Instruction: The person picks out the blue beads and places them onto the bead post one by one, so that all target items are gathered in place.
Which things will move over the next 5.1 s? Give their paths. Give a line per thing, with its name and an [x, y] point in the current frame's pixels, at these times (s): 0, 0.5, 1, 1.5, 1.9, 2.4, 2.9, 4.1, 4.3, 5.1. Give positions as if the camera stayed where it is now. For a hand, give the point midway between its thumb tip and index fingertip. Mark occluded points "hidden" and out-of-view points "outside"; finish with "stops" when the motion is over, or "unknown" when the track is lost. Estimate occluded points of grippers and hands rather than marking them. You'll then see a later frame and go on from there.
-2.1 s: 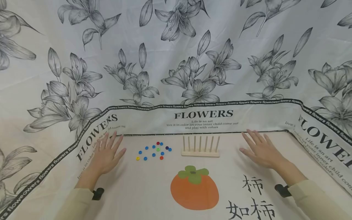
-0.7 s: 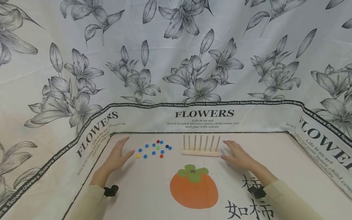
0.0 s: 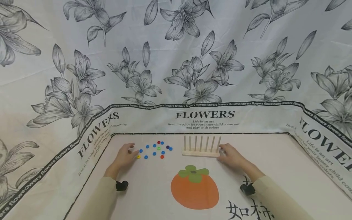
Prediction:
blue bead: [141, 151] [141, 151] [141, 151] [141, 151] [140, 150] [141, 148] [149, 148] [173, 147] [177, 147] [190, 146]
left hand: [142, 147] [145, 150] [147, 151] [147, 151] [146, 150] [147, 147] [156, 148] [179, 148] [183, 147] [196, 147]

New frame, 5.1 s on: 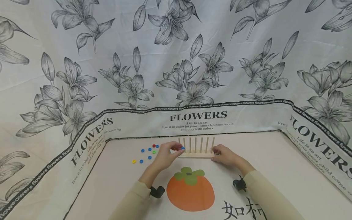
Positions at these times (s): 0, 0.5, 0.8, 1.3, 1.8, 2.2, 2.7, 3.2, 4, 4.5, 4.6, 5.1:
blue bead: [183, 148] [192, 148] [200, 146] [210, 140] [213, 137] [213, 137] [213, 139] [213, 142] [212, 147] [210, 151] stops
left hand: [190, 149] [199, 148] [207, 146] [216, 140] [219, 136] [219, 135] [219, 138] [219, 139] [217, 146] [216, 149] [215, 150] [200, 153]

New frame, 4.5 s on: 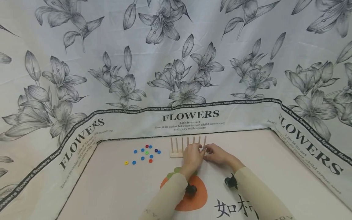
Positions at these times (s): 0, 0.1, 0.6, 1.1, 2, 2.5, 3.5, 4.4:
left hand: [209, 148] [208, 149] [193, 153] [153, 156] [139, 161] [140, 162] [141, 163] [144, 157]

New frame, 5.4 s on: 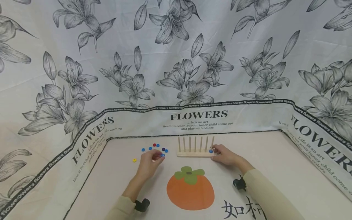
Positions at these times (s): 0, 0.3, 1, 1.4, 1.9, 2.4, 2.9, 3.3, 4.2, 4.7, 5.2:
blue bead: [163, 155] [168, 155] [183, 152] [189, 152] [195, 150] [199, 148] [206, 143] [210, 140] [213, 136] [213, 137] [213, 140]
left hand: [170, 155] [176, 154] [190, 152] [196, 151] [201, 150] [206, 148] [212, 143] [216, 139] [219, 135] [219, 136] [219, 139]

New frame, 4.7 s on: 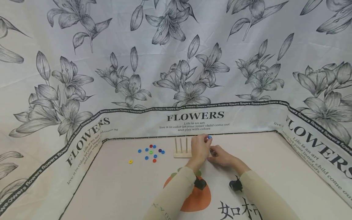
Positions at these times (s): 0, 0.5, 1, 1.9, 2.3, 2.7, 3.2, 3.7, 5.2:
blue bead: [210, 138] [210, 141] [209, 145] [208, 151] stops
left hand: [215, 137] [215, 140] [215, 146] [210, 151] [195, 153] [171, 153] [153, 154] [153, 157] [152, 156]

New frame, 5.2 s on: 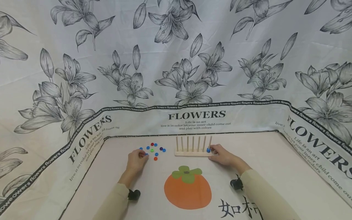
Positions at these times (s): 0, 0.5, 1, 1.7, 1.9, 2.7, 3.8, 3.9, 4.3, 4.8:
blue bead: [146, 154] [146, 154] [148, 152] [153, 150] [155, 150] [164, 150] [178, 149] [180, 149] [185, 148] [190, 147]
left hand: [153, 154] [153, 153] [155, 152] [161, 150] [163, 150] [171, 150] [185, 150] [187, 149] [192, 148] [197, 147]

